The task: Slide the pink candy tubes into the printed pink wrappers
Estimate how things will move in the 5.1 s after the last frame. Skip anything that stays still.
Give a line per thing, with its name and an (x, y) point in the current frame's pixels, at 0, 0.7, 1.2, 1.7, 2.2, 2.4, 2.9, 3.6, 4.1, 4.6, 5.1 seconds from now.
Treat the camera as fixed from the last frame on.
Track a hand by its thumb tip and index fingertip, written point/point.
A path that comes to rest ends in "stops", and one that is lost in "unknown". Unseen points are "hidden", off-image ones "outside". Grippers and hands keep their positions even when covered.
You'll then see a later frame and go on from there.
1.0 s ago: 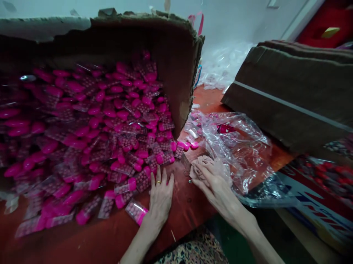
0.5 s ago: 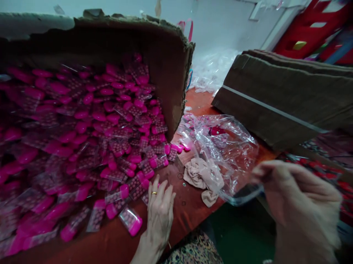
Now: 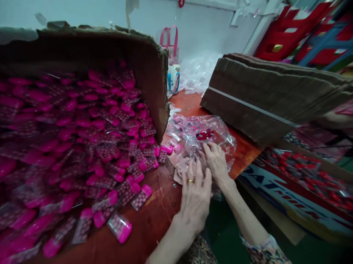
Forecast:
stack of printed pink wrappers: (205, 136) (207, 135) (206, 136) (233, 144) (237, 164) (225, 171) (181, 183) (166, 189) (166, 205) (173, 195) (170, 192)
clear plastic bag: (207, 143) (208, 144) (213, 153) stops
thin yellow rubber band: hidden hidden hidden (232, 145) (229, 165) (216, 172) (181, 183) (170, 179) hidden hidden hidden
left hand: (203, 188)/(207, 170) (207, 187)/(201, 170) (206, 187)/(201, 169) (205, 180)/(206, 172) (210, 157)/(213, 164) (196, 158)/(202, 163) (181, 189)/(179, 187) (163, 195)/(165, 193) (169, 211)/(165, 205) (171, 198)/(168, 199) (167, 193)/(161, 188)
right hand: (202, 150)/(200, 145) (207, 140)/(204, 142) (207, 145)/(209, 144) (237, 144)/(239, 144) (238, 164)/(243, 162) (224, 171)/(226, 168) (188, 188)/(183, 187) (175, 180)/(172, 186) unknown

